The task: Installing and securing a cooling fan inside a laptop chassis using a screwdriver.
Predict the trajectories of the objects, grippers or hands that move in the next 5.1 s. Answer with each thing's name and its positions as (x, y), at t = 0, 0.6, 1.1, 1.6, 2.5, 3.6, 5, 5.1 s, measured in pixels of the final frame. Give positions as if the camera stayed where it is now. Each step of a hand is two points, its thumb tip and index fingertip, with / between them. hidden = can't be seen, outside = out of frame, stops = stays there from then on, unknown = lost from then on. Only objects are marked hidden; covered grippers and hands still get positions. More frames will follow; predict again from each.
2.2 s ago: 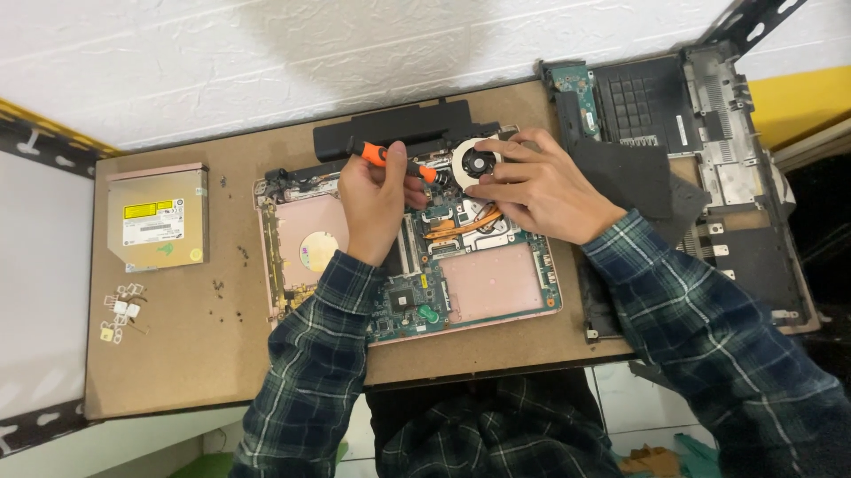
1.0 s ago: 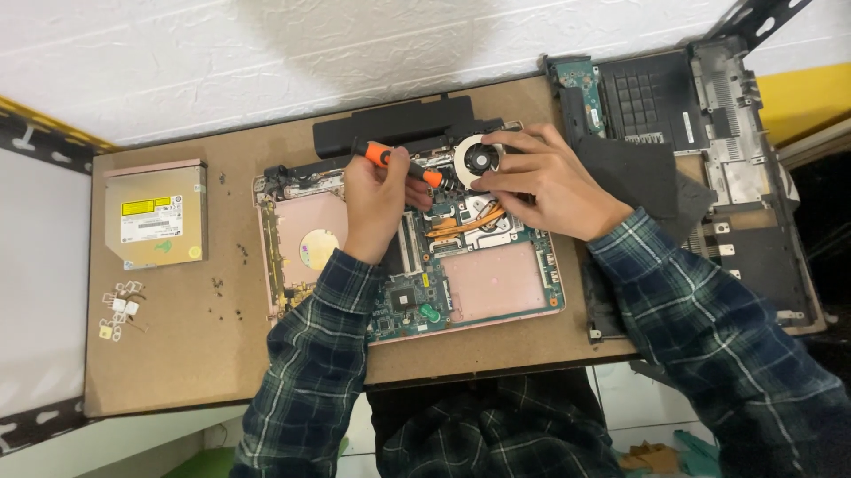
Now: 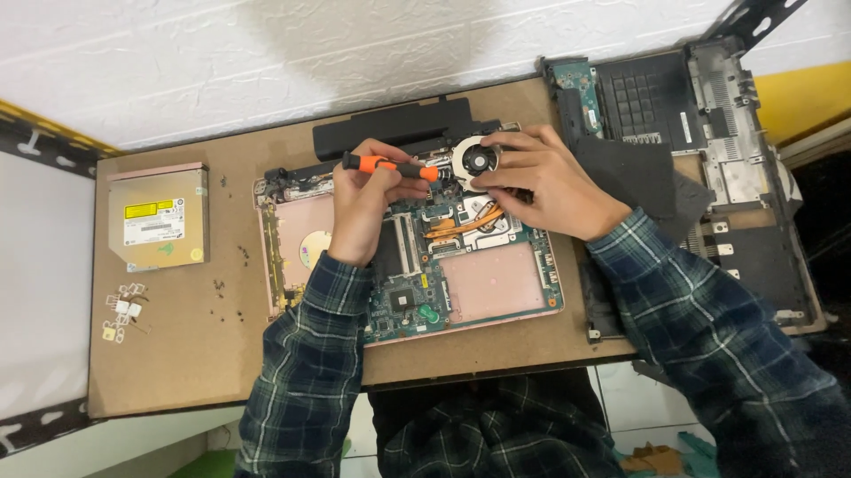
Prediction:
orange and black screwdriver: (398, 169) (403, 171) (401, 171) (403, 173) (407, 202) (445, 225) (443, 191) (443, 191)
left hand: (396, 173)/(409, 161) (407, 179)/(417, 165) (404, 179)/(416, 164) (408, 179)/(416, 167) (436, 193)/(449, 183) (473, 201)/(479, 197) (452, 197)/(453, 187) (452, 197)/(453, 186)
right hand: (492, 191)/(478, 190) (477, 184)/(472, 186) (476, 184)/(477, 187) (475, 185)/(475, 187) (473, 190)/(468, 195) (475, 195)/(472, 199) (475, 186)/(477, 185) (474, 188)/(476, 187)

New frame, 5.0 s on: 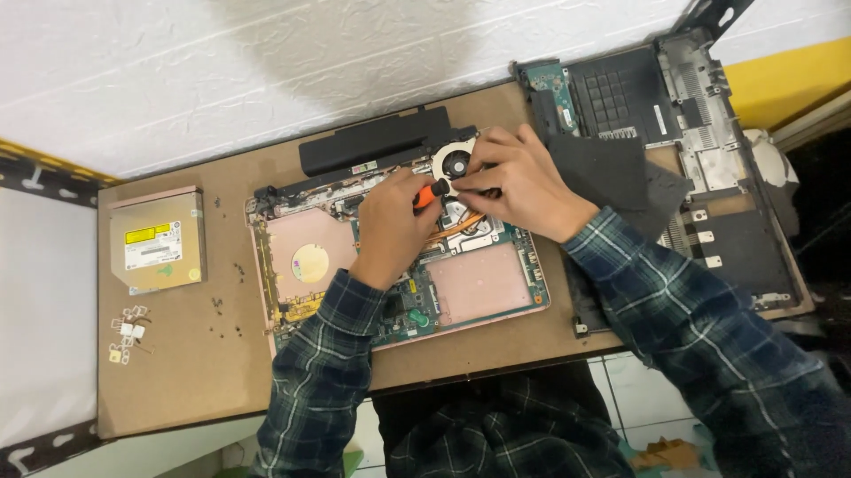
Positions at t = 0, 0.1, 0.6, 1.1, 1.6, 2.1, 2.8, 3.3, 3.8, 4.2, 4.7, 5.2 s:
orange and black screwdriver: (425, 197) (425, 197) (438, 207) (449, 215) (443, 218) (432, 204) (438, 191) (443, 189) (450, 203) (436, 193) stops
left hand: (435, 202)/(435, 193) (435, 202)/(435, 191) (433, 210)/(437, 194) (433, 194)/(435, 202) (439, 205)/(437, 204) (442, 209)/(439, 196) (447, 205)/(449, 194) (455, 203)/(451, 195) (460, 209)/(455, 196) (451, 203)/(453, 191) (447, 204)/(451, 192) (452, 199)/(450, 190)
right hand: (454, 190)/(457, 189) (454, 192)/(456, 191) (452, 191)/(452, 191) (453, 190)/(453, 190) (452, 191)/(454, 189) (453, 192)/(455, 181) (474, 192)/(470, 185) (476, 203)/(469, 146) (475, 200)/(465, 155) (475, 194)/(461, 152) (473, 195)/(460, 163) (473, 195)/(460, 164)

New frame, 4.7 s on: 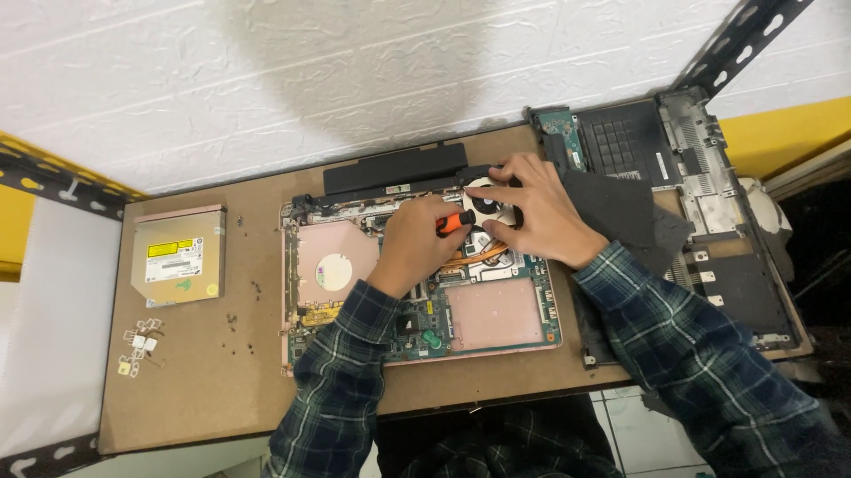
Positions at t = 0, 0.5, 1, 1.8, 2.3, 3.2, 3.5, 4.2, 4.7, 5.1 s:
orange and black screwdriver: (452, 223) (454, 219) (452, 218) (442, 208) (431, 186) stops
left hand: (462, 234)/(466, 223) (467, 230)/(466, 221) (463, 228)/(463, 221) (453, 226)/(457, 206) (440, 181)/(440, 179) (445, 186)/(443, 185) (451, 187)/(448, 184) (452, 189)/(449, 186) (449, 187)/(446, 185) (444, 185)/(441, 185)

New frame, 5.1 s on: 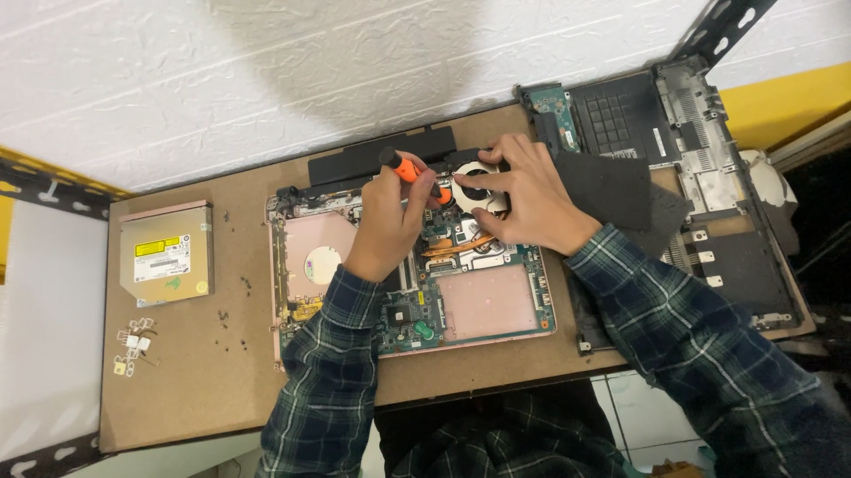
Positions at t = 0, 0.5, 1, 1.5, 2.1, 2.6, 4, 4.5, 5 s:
orange and black screwdriver: (419, 178) (417, 178) (412, 175) (405, 171) (402, 174) stops
left hand: (428, 173)/(427, 172) (425, 174)/(423, 173) (418, 170)/(420, 170) (408, 163)/(409, 165) (405, 165)/(406, 168) (406, 165)/(409, 166) (401, 166)/(403, 172) stops
right hand: (477, 216)/(463, 184) (476, 215)/(462, 185) (477, 216)/(463, 185) (478, 215)/(462, 185) (477, 214)/(464, 192) (478, 214)/(464, 194) (477, 214)/(465, 194) (477, 214)/(465, 194) (473, 212)/(467, 214)

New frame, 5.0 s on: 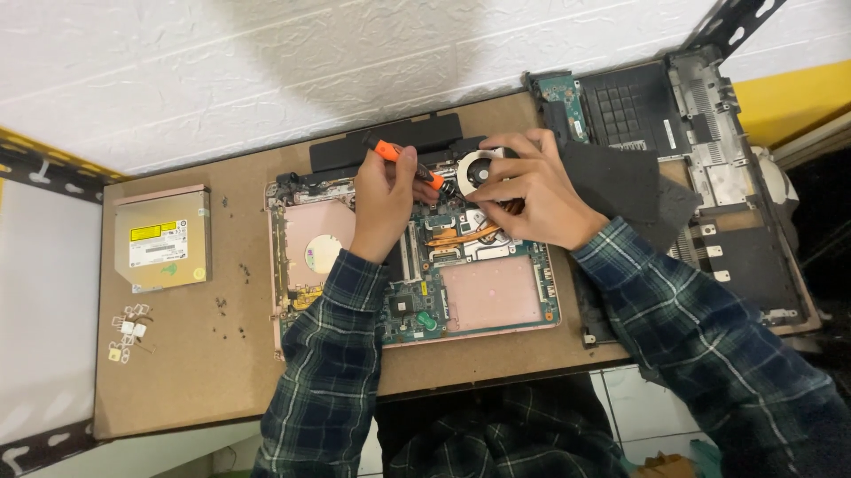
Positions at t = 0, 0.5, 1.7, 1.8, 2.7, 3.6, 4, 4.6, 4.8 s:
orange and black screwdriver: (408, 165) (403, 160) (430, 179) (433, 181) (438, 183) (421, 160) (412, 161) stops
left hand: (408, 151)/(410, 158) (403, 149)/(406, 154) (442, 176)/(438, 170) (443, 178)/(440, 172) (449, 180)/(446, 177) (431, 154)/(434, 156) (417, 151)/(421, 153) stops

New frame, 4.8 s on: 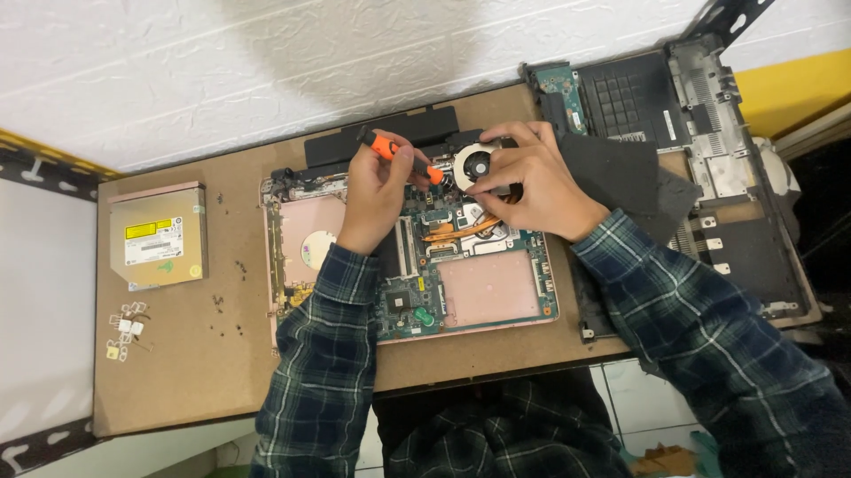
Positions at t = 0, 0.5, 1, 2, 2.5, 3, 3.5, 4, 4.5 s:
orange and black screwdriver: (402, 158) (403, 159) (396, 156) (391, 173) stops
left hand: (406, 146)/(413, 148) (407, 150)/(414, 151) (401, 148)/(406, 153) (396, 168)/(396, 179) stops

